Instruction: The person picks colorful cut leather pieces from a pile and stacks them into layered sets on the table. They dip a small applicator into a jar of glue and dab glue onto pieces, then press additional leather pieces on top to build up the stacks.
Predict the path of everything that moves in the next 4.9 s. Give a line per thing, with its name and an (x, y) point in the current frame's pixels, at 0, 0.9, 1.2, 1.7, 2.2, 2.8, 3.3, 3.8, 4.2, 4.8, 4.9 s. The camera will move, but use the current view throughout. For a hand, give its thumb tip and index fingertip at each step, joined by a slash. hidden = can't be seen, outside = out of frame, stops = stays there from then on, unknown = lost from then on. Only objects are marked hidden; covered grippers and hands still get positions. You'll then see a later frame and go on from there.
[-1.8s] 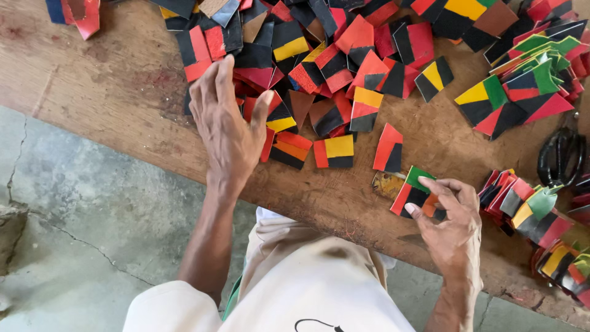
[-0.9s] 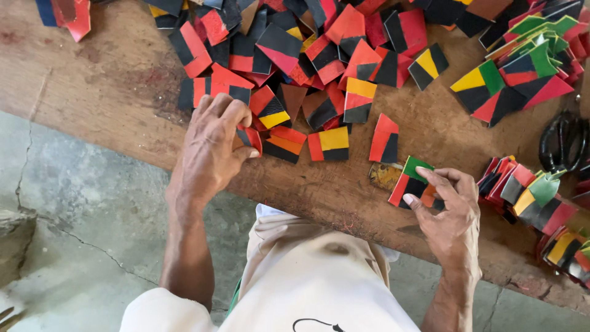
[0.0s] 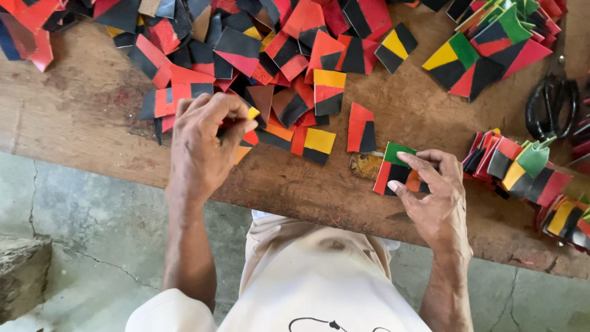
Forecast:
green-topped leather piece with red, black and orange stripes: (399, 170) (392, 171) (388, 171) (386, 173) (387, 173) (386, 172) (385, 172) (390, 172) (390, 172) (382, 173) (379, 173)
yellow and black leather piece with red end strip: (313, 144) (358, 165) (357, 173) (352, 167) (352, 166) (354, 164) (360, 163) (365, 165) (367, 163) (344, 138) (329, 125)
red leather piece with black corner: (361, 128) (361, 128) (364, 85) stops
left hand: (254, 127)/(243, 114) (354, 171)/(352, 149) (347, 155)/(363, 120) (343, 193)/(360, 145) (353, 162)/(359, 141) (342, 188)/(350, 157) (349, 185)/(357, 152) (345, 194)/(365, 140) (347, 190)/(371, 129) (320, 166)/(332, 140) (306, 157)/(313, 130)
right hand: (393, 189)/(402, 155) (385, 189)/(395, 154) (381, 191)/(390, 155) (377, 191)/(387, 155) (377, 191)/(387, 156) (380, 189)/(387, 155) (373, 189)/(382, 160) (378, 189)/(370, 165) (379, 188)/(372, 165) (371, 189)/(375, 163) (368, 190)/(373, 165)

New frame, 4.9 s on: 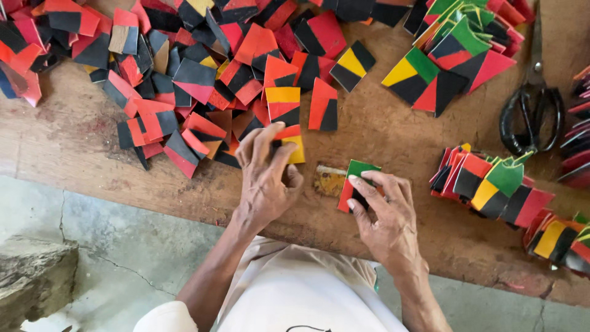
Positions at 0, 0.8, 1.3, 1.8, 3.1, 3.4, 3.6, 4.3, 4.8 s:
yellow and black leather piece with red end strip: (289, 145) (290, 132) stops
leather piece with yellow band, red wedge and black base: (283, 106) (256, 79) (324, 169) (329, 178) (331, 180) (328, 178) (305, 152) (275, 117) (275, 117)
crimson leather piece with black stripe: (320, 35) (320, 35) (320, 35) (320, 35) (320, 35) (320, 35) (320, 35) (329, 113) (318, 160)
left hand: (288, 171)/(291, 145) (245, 87)/(232, 74) (323, 188)/(318, 161) (326, 199)/(338, 139) (326, 201)/(338, 158) (323, 198)/(340, 156) (317, 177)/(321, 123) (325, 120)/(320, 93) (315, 164)/(311, 145)

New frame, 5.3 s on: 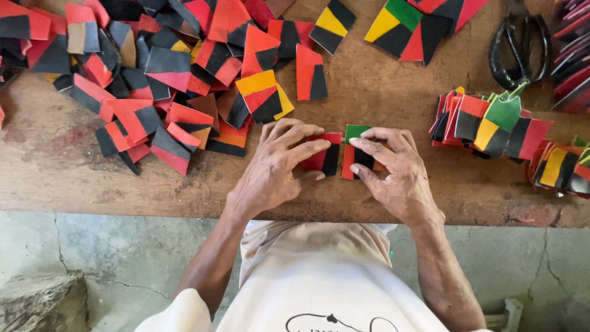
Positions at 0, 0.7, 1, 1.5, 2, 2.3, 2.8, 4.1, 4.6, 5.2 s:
green-topped leather piece with red, black and orange stripes: (361, 153) (361, 155) (363, 154) (366, 152) (366, 151) (366, 152) (357, 151) (571, 174) outside outside
crimson leather piece with black stripe: (321, 153) (326, 154) (328, 154) (332, 153) (330, 152) (332, 151) (324, 148) (528, 169) (556, 164) (556, 164)
worn yellow-brown flat scraper: (333, 151) (333, 151) (333, 151) (333, 151) (333, 151) (333, 151) (333, 151) (333, 151) (350, 153) (345, 161)
left hand: (318, 179)/(327, 145) (329, 183)/(334, 151) (329, 188)/(340, 145) (306, 166)/(324, 143) (309, 177)/(321, 150) (332, 151)/(332, 122) (338, 139)/(336, 127) (541, 152)/(580, 135) (331, 176)/(339, 129) (337, 174)/(338, 137)
right hand: (355, 170)/(353, 142) (355, 173)/(353, 143) (356, 169)/(346, 144) (363, 166)/(351, 143) (362, 166)/(353, 141) (382, 171)/(392, 141) (363, 166)/(393, 133) (565, 185)/outside (373, 189)/(383, 168) (347, 185)/(352, 155)

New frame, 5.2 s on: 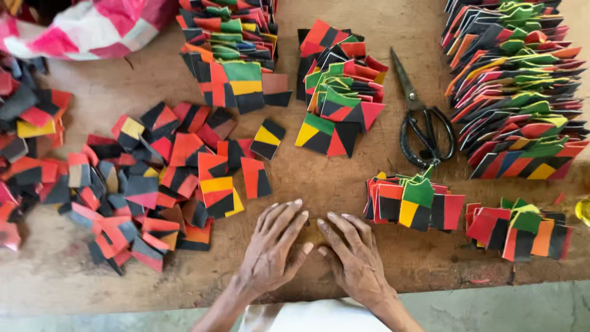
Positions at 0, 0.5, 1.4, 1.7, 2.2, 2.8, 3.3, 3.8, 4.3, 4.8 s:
leather piece with yellow band, red wedge and black base: (218, 196) (196, 201) (186, 211) stops
pile of loose leather pieces: (161, 183) (154, 183) (158, 176) (137, 177) (138, 183) stops
worn yellow-brown flat scraper: (312, 232) (302, 226) (314, 214) (293, 198) (323, 139) (333, 118) stops
leather stack with green and yellow center on top: (413, 202) (413, 202) (413, 202) (413, 202) (413, 202) (413, 202) (407, 196) (338, 216) (324, 240) (324, 240)
black-handled scissors: (419, 113) (419, 113) (419, 113) (419, 113) (419, 113) (419, 113) (419, 113) (419, 113) (419, 113) (419, 92)
left hand: (308, 244)/(303, 210) (269, 158)/(260, 128) (281, 145)/(280, 112) (228, 145)/(213, 122) (218, 149)/(203, 129) (325, 194)/(321, 167) (377, 184)/(374, 158) (309, 206)/(307, 181) (290, 208)/(285, 185) (304, 179)/(300, 155)
right hand: (323, 250)/(321, 223) (327, 238)/(328, 212) (326, 237)/(336, 202) (304, 226)/(318, 188) (339, 167)/(344, 122) (465, 209)/(493, 180) (417, 192)/(427, 167) (353, 210)/(360, 181) (368, 213)/(380, 183) (398, 134)/(425, 106)

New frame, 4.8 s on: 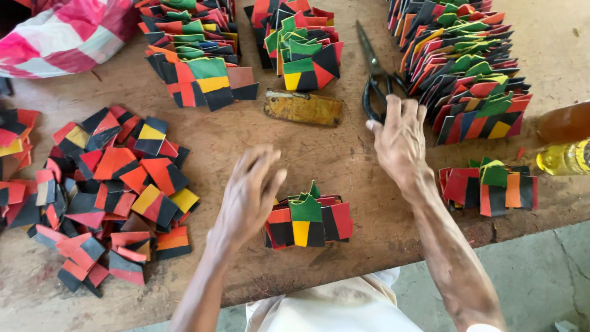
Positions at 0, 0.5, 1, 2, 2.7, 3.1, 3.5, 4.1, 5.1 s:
worn yellow-brown flat scraper: (303, 108) (313, 100) (302, 84) stops
leather stack with green and yellow center on top: (307, 220) (307, 220) (307, 220) (307, 220) (307, 220) (307, 220) (303, 218) (303, 219) (311, 205)
black-handled scissors: (379, 77) (369, 49) (376, 57) stops
small glass jar of yellow liquid: (557, 160) (557, 160) (557, 160) (393, 183) (364, 175) (397, 178) stops
crusty jar top with yellow rim: hidden hidden outside outside (403, 150) (412, 153) (415, 149) (430, 149) (430, 149)
left hand: (283, 172)/(277, 150) (303, 112)/(311, 74) (400, 169)/(431, 133) (385, 218)/(416, 176) (356, 204)/(378, 145) (318, 244)/(313, 175) (306, 261)/(290, 197) (298, 243)/(267, 192) (308, 241)/(288, 197)
right hand: (369, 122)/(388, 93) (350, 97)/(372, 58) (522, 169)/outside outside (386, 162)/(402, 127) (391, 205)/(426, 146) (416, 164)/(421, 123) (376, 205)/(424, 144) (479, 215)/(500, 183)

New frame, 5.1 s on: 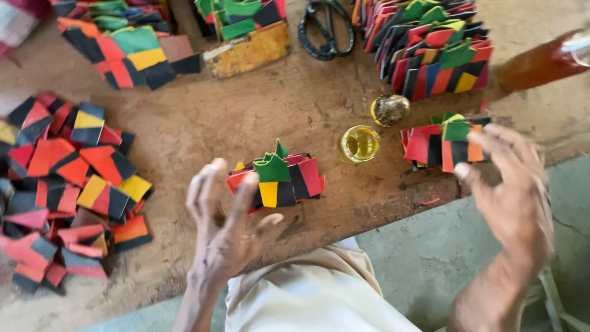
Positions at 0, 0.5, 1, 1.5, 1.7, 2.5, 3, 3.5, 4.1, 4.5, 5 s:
green-topped leather piece with red, black and orange stripes: (458, 146) (458, 146) (458, 146) (458, 146) (450, 149) (341, 212) (292, 214) (282, 217) stops
crimson leather piece with black stripe: (423, 146) (423, 146) (423, 146) (423, 146) (418, 148) (308, 215) (260, 218) (251, 225) stops
leather stack with green and yellow center on top: (277, 181) (276, 181) (225, 168) stops
small stack of multicolored leather pieces: (447, 144) (447, 144) (447, 144) (447, 144) (445, 148) (337, 211) (290, 212) (271, 221) stops
glass bottle of amber liquid with yellow cap: (548, 61) (548, 61) (548, 61) (548, 61) (548, 61) (548, 61) (548, 61) (548, 61) (548, 61) (542, 102) (377, 124)
left hand: (280, 218)/(248, 175) (248, 206)/(267, 171) (241, 213)/(210, 173) (419, 205)/(443, 168) (428, 186)/(451, 147) (318, 246)/(341, 211) (279, 242)/(293, 211) (347, 228)/(357, 186) (473, 169)/(546, 103) (507, 153)/outside (360, 155)/(437, 79)
right hand: (445, 173)/(463, 138) (314, 196)/(317, 155) (294, 198)/(296, 159) (463, 153)/(493, 125) (454, 152)/(468, 122) (353, 213)/(361, 182) (305, 212)/(314, 175) (382, 196)/(393, 166) outside outside (471, 102)/(468, 107)

